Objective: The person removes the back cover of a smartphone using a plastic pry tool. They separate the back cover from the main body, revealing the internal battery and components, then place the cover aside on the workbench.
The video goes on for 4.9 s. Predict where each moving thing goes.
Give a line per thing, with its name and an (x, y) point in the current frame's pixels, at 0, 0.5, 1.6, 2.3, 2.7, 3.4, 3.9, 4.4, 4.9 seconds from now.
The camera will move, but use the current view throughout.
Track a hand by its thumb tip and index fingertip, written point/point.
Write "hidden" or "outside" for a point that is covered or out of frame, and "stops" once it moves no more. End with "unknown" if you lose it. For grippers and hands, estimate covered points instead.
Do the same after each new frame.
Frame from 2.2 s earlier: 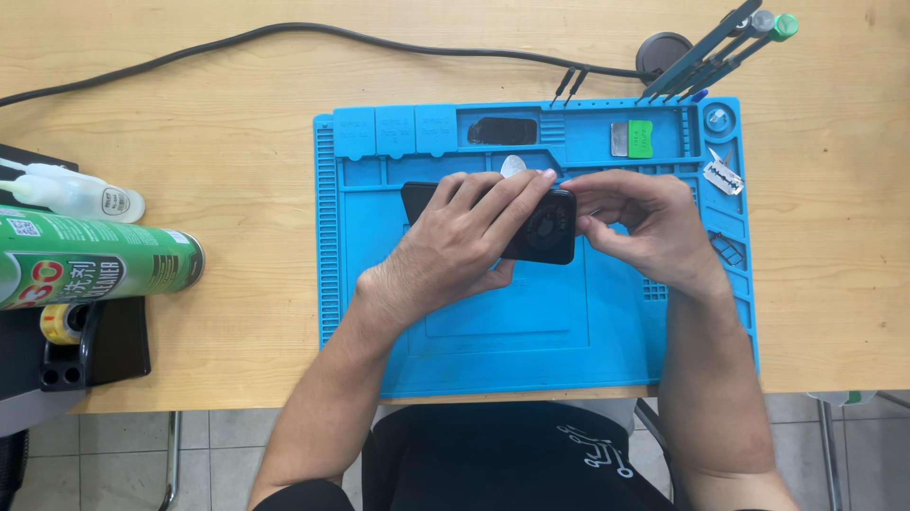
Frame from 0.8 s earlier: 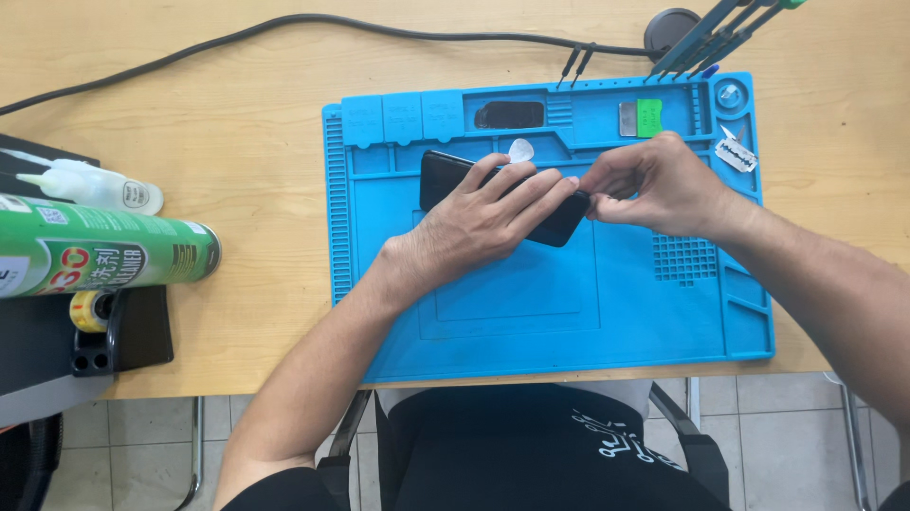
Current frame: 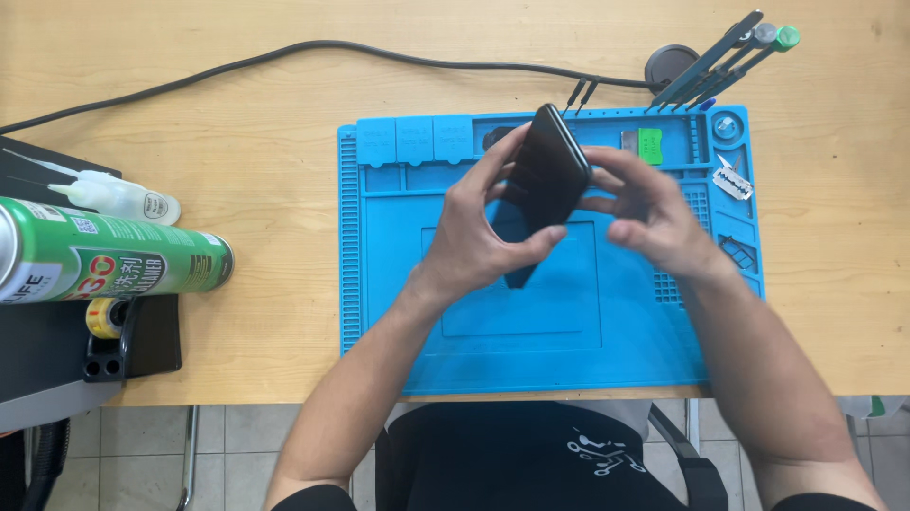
smartphone body with battery: (542, 192) (539, 196) (540, 197) (510, 193) (520, 197) (520, 198) (520, 199) (525, 204) (521, 230)
black phone back cover: (566, 163) (542, 198) (565, 188) (659, 123) (650, 128) (652, 127) (654, 126) (657, 125) (663, 115)
left hand: (564, 239)/(536, 129) (535, 195)/(532, 140) (542, 197)/(538, 143) (470, 172)/(536, 152) (478, 177)/(546, 166) (477, 178)/(544, 167) (480, 179)/(544, 166) (511, 194)/(541, 160) (473, 234)/(456, 200)
right hand: (606, 239)/(572, 161) (541, 265)/(541, 172) (573, 249)/(562, 166) (695, 166)/(635, 126) (692, 167)/(629, 132) (701, 161)/(631, 131) (703, 160)/(631, 129) (707, 159)/(634, 126) (664, 164)/(675, 121)

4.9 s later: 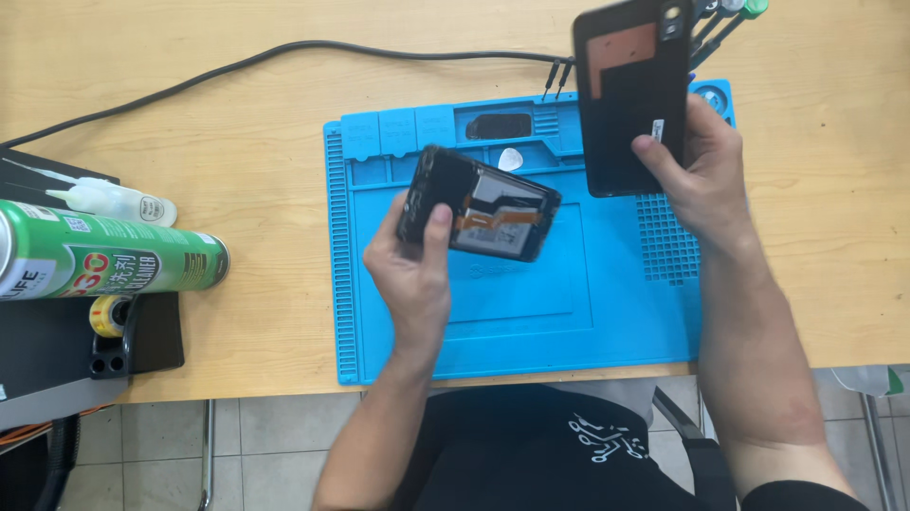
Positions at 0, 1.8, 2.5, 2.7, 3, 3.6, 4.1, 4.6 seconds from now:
smartphone body with battery: (479, 204) (507, 300) (527, 307) stops
black phone back cover: (634, 94) (488, 179) (624, 273) (653, 251) (820, 205) (785, 203) stops
left hand: (448, 218)/(432, 187) (466, 305)/(445, 272) (568, 275)/(639, 241) (625, 303)/(701, 276) unknown

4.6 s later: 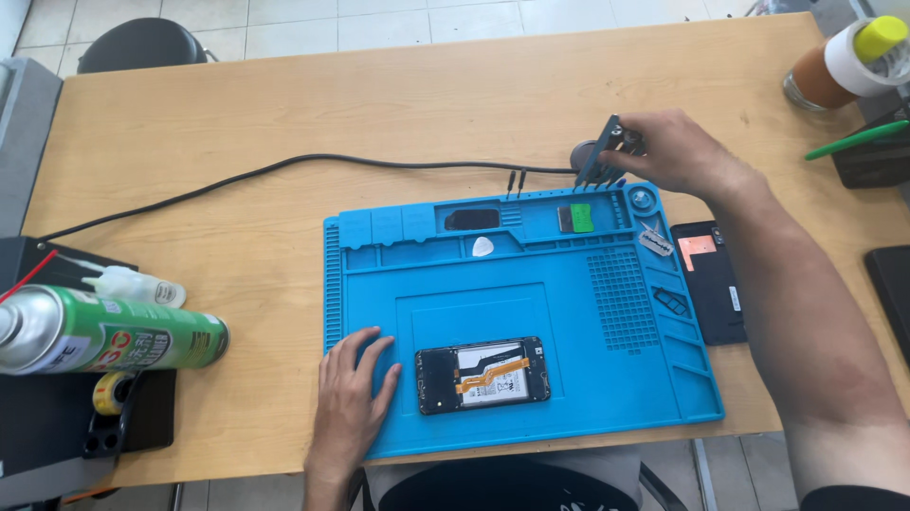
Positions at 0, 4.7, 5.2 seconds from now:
right hand: (605, 165)/(611, 159) (864, 396)/(840, 395) unknown

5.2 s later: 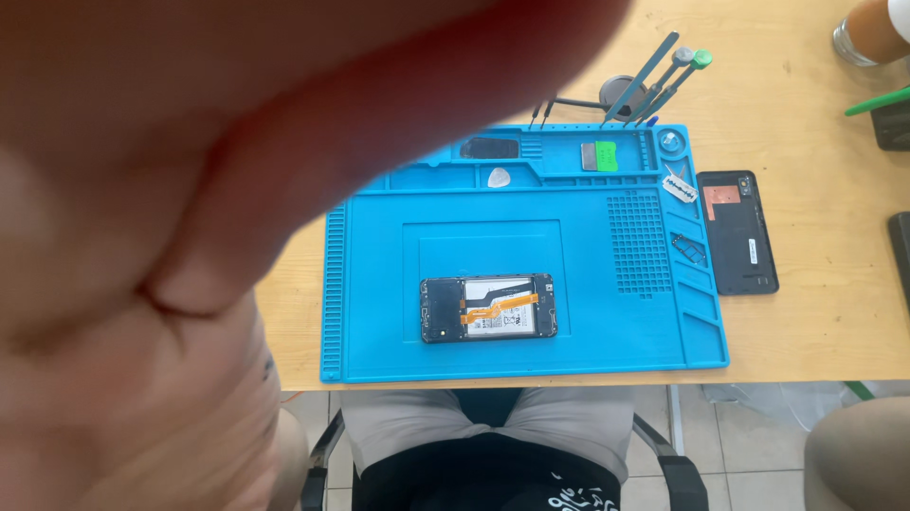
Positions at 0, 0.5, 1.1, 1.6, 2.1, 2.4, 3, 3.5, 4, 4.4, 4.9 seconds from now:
black precision screwdriver: hidden hidden (676, 265) (613, 208) (590, 215) (590, 217) (587, 216) (577, 219) (575, 214) (578, 218) (584, 212)

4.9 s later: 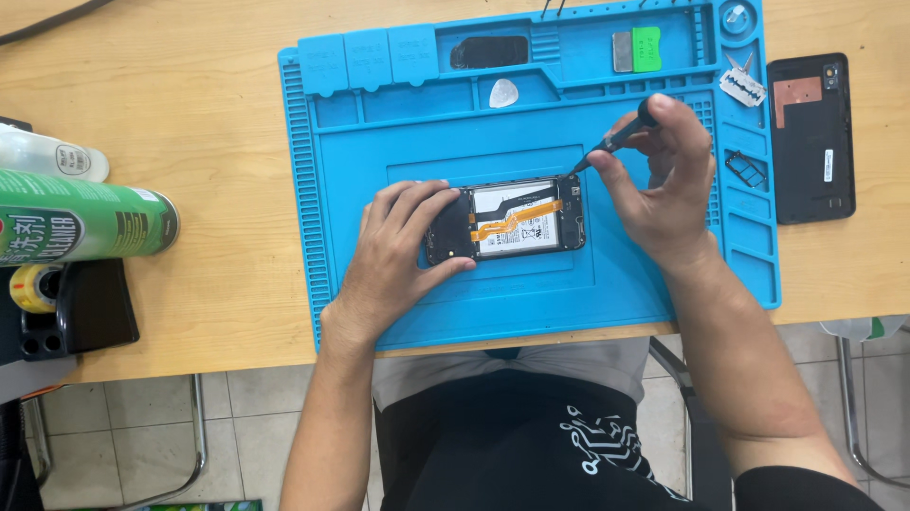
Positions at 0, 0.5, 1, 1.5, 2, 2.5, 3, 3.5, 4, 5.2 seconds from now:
black precision screwdriver: (613, 142) (606, 140) (607, 151) (611, 143) (611, 159) (614, 155) (609, 136) (592, 155) (597, 145) (610, 139)
left hand: (467, 273)/(460, 201) (475, 275)/(471, 208) (493, 377)/(502, 360) (542, 316)/(556, 302) (473, 371)/(481, 328) (481, 410)/(471, 388) (501, 280)/(479, 196) (499, 278)/(480, 197) (497, 276)/(482, 199) (425, 257)/(407, 223)
right hand: (596, 163)/(658, 102) (599, 165)/(644, 107) (583, 177)/(627, 137) (591, 166)/(656, 114) (594, 178)/(651, 149) (595, 174)/(653, 141) (605, 155)/(642, 99) (586, 181)/(611, 142) (588, 174)/(623, 125) (601, 162)/(647, 107)

